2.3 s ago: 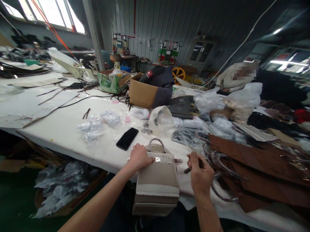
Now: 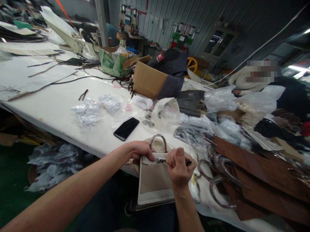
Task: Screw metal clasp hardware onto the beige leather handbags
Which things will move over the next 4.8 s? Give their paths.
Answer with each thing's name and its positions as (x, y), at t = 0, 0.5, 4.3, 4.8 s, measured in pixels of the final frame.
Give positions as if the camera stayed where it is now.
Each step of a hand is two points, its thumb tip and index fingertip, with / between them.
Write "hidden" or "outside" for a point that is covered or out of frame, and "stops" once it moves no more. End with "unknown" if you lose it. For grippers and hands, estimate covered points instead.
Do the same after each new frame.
dark metal pliers: (170, 162) (177, 164) (168, 167) (170, 164)
right hand: (179, 148)/(176, 165) (192, 146)/(185, 162) (179, 143)/(177, 161) (183, 138)/(180, 156)

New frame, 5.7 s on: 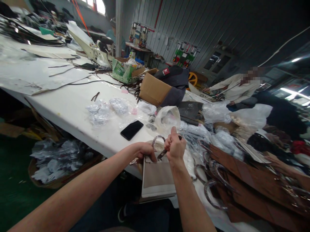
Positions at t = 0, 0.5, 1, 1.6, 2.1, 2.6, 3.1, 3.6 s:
beige leather handbag: (158, 175) (155, 176) (159, 175) (163, 179) (160, 178) (156, 171) (155, 173) (158, 169)
dark metal pliers: (167, 149) (180, 155) (191, 159) (191, 152) stops
left hand: (155, 163)/(157, 160) (155, 162)/(156, 158) (156, 164)/(159, 160) (162, 167)/(162, 163) (163, 169)/(165, 163) (152, 152)/(150, 147) (147, 151)/(152, 143) (150, 154)/(151, 150)

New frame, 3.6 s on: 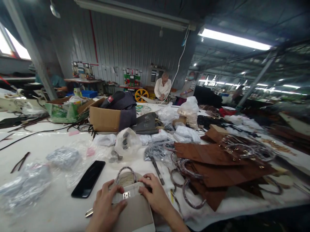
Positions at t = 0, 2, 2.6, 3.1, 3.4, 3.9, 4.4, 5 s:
beige leather handbag: (133, 215) (132, 207) (131, 218) (130, 220) (130, 220) (130, 221) (130, 219) (127, 229)
small silver clasp plate: hidden hidden hidden (132, 147) (132, 148) (133, 148) (130, 138) (133, 209)
left hand: (121, 200)/(122, 193) (121, 208)/(122, 194) (121, 208)/(122, 195) (122, 208)/(121, 195) (121, 208)/(121, 195) (122, 208)/(121, 195) (122, 209)/(121, 196) (123, 205)/(122, 195)
right hand: (142, 190)/(138, 183) (121, 142)/(123, 142) (129, 143)/(128, 144) (130, 141)/(130, 144) (129, 142)/(130, 144) (130, 141)/(130, 143) (128, 139)/(126, 139) (136, 200)/(135, 192)

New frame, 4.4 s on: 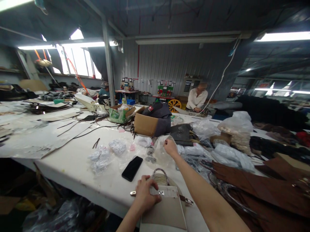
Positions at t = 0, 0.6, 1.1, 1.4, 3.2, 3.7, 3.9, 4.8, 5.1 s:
beige leather handbag: (164, 213) (162, 219) (160, 220) (160, 220) (156, 214) (157, 218) (158, 218) (157, 220) (156, 221)
small silver clasp plate: (166, 143) (168, 205) (162, 192) hidden hidden (144, 184) stops
left hand: (157, 201)/(157, 190) (158, 198)/(157, 189) (147, 190)/(148, 183) (146, 188)/(148, 184) unknown
right hand: (164, 144)/(162, 143) (172, 197)/(169, 192) (166, 192)/(161, 194) (150, 196)/(149, 190) (153, 185)/(153, 181) (148, 186)/(147, 186) (148, 185)/(146, 186) (149, 191)/(147, 187) (149, 192)/(147, 188)

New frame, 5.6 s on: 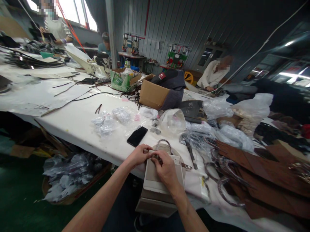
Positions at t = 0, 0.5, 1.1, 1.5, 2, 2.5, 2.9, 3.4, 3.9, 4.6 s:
beige leather handbag: (159, 180) (160, 177) (164, 178) stops
small silver clasp plate: (153, 153) (155, 157) (160, 156) (160, 156) (160, 156) (160, 156) (160, 156) (160, 156) hidden hidden
small silver clasp plate: hidden hidden (178, 170) (177, 167) (176, 164) stops
left hand: (153, 154)/(153, 151) (153, 155)/(153, 151) (154, 154)/(153, 151) (170, 160)/(171, 153) (171, 162)/(175, 159) stops
right hand: (155, 158)/(152, 155) (161, 158)/(158, 153) (175, 171)/(181, 169) (181, 173)/(181, 169) (187, 160)/(184, 155) (178, 165)/(176, 158) (178, 164)/(177, 162) (180, 163)/(176, 160) (181, 161)/(178, 158) (180, 160)/(176, 158)

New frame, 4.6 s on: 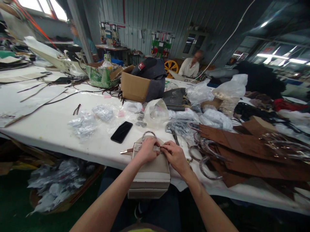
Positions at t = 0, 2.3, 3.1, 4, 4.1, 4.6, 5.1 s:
dark metal pliers: (175, 137) (185, 145) (165, 143) (163, 142) (159, 146) (160, 145) (163, 143)
right hand: (162, 149)/(158, 148) (184, 130)/(183, 142) (164, 131)/(166, 144) (160, 120)/(165, 132) (159, 119)/(165, 131) (166, 128)/(167, 143) (170, 123)/(172, 137)

